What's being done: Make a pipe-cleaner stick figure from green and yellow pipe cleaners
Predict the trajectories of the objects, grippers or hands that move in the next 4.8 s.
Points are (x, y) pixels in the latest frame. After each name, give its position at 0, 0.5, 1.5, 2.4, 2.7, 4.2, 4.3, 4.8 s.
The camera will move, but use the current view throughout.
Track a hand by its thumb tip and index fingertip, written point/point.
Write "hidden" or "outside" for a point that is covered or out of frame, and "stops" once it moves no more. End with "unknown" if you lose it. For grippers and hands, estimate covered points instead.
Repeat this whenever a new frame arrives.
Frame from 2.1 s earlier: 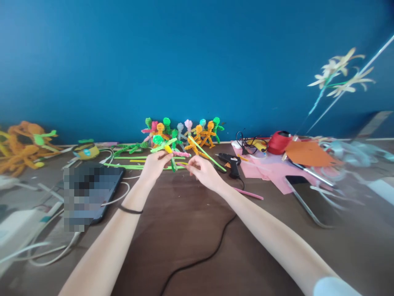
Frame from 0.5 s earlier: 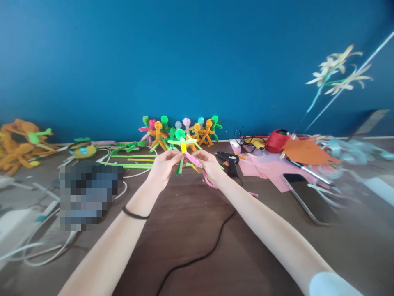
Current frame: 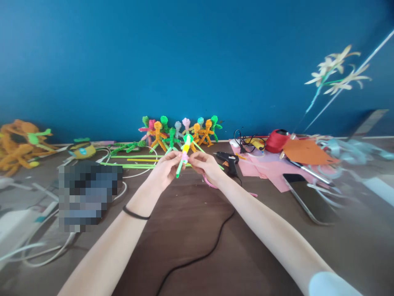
green and yellow pipe-cleaner stick figure: (185, 149) (186, 150) (185, 155) (189, 157) (187, 157) (179, 151) stops
pink pipe cleaner: (208, 182) (210, 183) (237, 171) (249, 177) (247, 177) (220, 180) (221, 180) (225, 174)
left hand: (186, 156)/(183, 158) (186, 161)/(185, 157) (188, 164)/(187, 166) (192, 166)/(191, 165) unknown
right hand: (189, 160)/(191, 161) (190, 160)/(191, 161) (190, 162)/(187, 165) (192, 164)/(190, 166) (192, 165)/(191, 166) (184, 178)/(174, 171) (184, 178)/(174, 171) (188, 165)/(182, 171)

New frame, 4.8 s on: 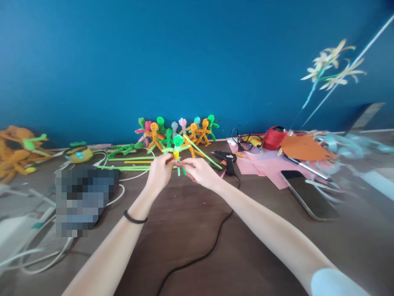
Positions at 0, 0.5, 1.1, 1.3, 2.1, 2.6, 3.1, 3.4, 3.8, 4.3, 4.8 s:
pink pipe cleaner: (222, 174) (213, 179) (187, 163) (187, 162) (212, 178) (206, 186) (219, 182) (223, 181) (228, 183) (225, 182) (216, 183)
left hand: (177, 161)/(175, 167) (184, 164)/(184, 170) (188, 163)/(185, 169) (189, 163)/(185, 167) (188, 159)/(185, 159) (182, 154)/(176, 158) (181, 155)/(178, 156) (184, 160)/(181, 161) (182, 161)/(179, 163) (187, 161)/(187, 160) (185, 160)/(181, 162)
right hand: (184, 166)/(178, 172) (192, 155)/(188, 161) (187, 163)/(186, 167) (187, 161)/(190, 165) (188, 156)/(188, 165) (179, 163)/(184, 180) (171, 176)/(175, 187) (176, 178)/(181, 189) (193, 153)/(193, 163) (194, 153)/(195, 163) (189, 161)/(187, 163)

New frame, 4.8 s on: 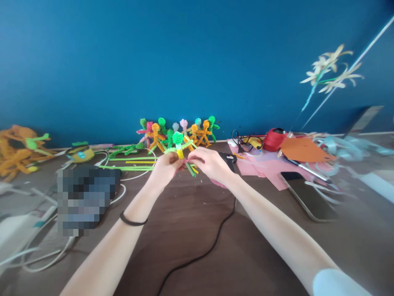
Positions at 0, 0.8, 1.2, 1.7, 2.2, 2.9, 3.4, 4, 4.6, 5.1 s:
green and yellow pipe-cleaner stick figure: (180, 153) (182, 153) (182, 151) (177, 149) (175, 151) (180, 151) (175, 148) (176, 151) (179, 151) (172, 148)
pink pipe cleaner: (217, 183) (211, 183) (209, 184) (204, 188) (207, 200) (225, 184) (183, 159) (220, 197) (222, 186) (212, 202)
left hand: (187, 160)/(182, 162) (192, 159)/(189, 161) (190, 159)/(188, 159) (187, 155)/(182, 162) (180, 157)/(178, 158) (187, 158)/(187, 157) (185, 154)/(183, 154) (178, 158)/(178, 160) (188, 159)/(186, 159) (182, 155)/(180, 156)
right hand: (190, 161)/(188, 163) (189, 159)/(192, 162) (192, 160)/(191, 162) (183, 160)/(186, 170) (174, 173)/(178, 183) (195, 152)/(198, 162) (181, 163)/(183, 178) (179, 168)/(180, 181) (193, 156)/(195, 166) (178, 167)/(178, 182)

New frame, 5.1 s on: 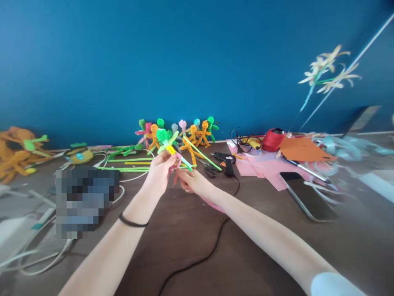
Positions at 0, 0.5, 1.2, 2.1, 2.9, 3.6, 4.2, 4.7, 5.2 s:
pink pipe cleaner: (211, 203) (215, 205) (219, 189) (209, 209) hidden (220, 192) (221, 207) (227, 188) (178, 156)
left hand: (180, 156)/(178, 157) (172, 158)/(173, 159) (186, 159)/(184, 160) (176, 159)/(178, 161) (186, 158)/(184, 158) (190, 161)/(186, 161) (175, 159)/(174, 164) (184, 161)/(181, 162) (181, 154)/(176, 154)
right hand: (177, 168)/(176, 184) (175, 172)/(175, 183) (189, 156)/(193, 167) (174, 174)/(174, 187) unknown

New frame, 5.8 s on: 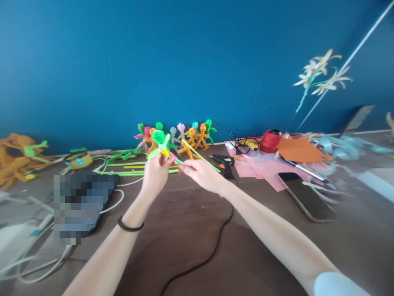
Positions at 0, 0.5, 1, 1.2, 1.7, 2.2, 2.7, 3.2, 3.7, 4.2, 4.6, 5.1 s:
green and yellow pipe-cleaner stick figure: (165, 152) (170, 152) (165, 150) (168, 152) (168, 152) (165, 152) (169, 153) (175, 154) (171, 154) (172, 155) (167, 153) (166, 155)
pink pipe cleaner: (177, 163) (221, 184) (178, 160) (178, 162) (224, 182) (214, 190) (177, 163) (218, 182) (186, 169) (216, 181) (214, 183) (217, 189)
left hand: (173, 158)/(174, 161) (185, 160)/(180, 161) (181, 157)/(177, 158) (179, 158)/(179, 160) (177, 159)/(178, 161) (181, 158)/(176, 158) (176, 158)/(174, 158) (185, 164)/(183, 165) (182, 164)/(180, 166) (186, 163)/(182, 166) (185, 160)/(179, 160) (180, 161)/(179, 160)
right hand: (181, 168)/(183, 178) (193, 154)/(191, 163) (181, 172)/(179, 184) (178, 178)/(174, 185) (191, 160)/(189, 168) (183, 166)/(182, 177) (178, 173)/(176, 181) (191, 157)/(191, 166) (187, 168)/(188, 174) (194, 161)/(192, 163) (188, 163)/(192, 166) (182, 173)/(181, 182)

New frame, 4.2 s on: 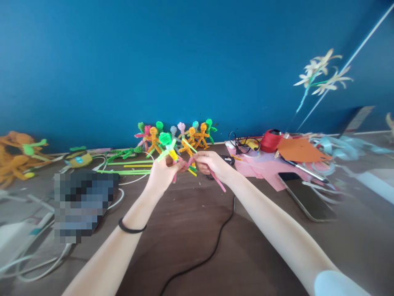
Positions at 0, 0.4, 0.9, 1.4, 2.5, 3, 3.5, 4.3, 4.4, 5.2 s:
pink pipe cleaner: (217, 180) (215, 182) (218, 188) (219, 179) (178, 162) (189, 166) (215, 180) (180, 164) (180, 163) (187, 166)
left hand: (186, 162)/(183, 164) (186, 159)/(180, 159) (180, 160)/(180, 159) (184, 164)/(182, 165) (176, 160)/(174, 159) (186, 168)/(183, 164) (189, 164)/(185, 163) (180, 162)/(180, 162) (180, 162)/(180, 162) (189, 169)/(184, 167)
right hand: (194, 159)/(192, 162) (189, 162)/(193, 165) (182, 172)/(181, 180) (192, 160)/(192, 166) (185, 173)/(184, 179) (190, 160)/(190, 169) (188, 159)/(193, 168) (184, 172)/(185, 180) (186, 171)/(187, 179) (191, 163)/(193, 169)

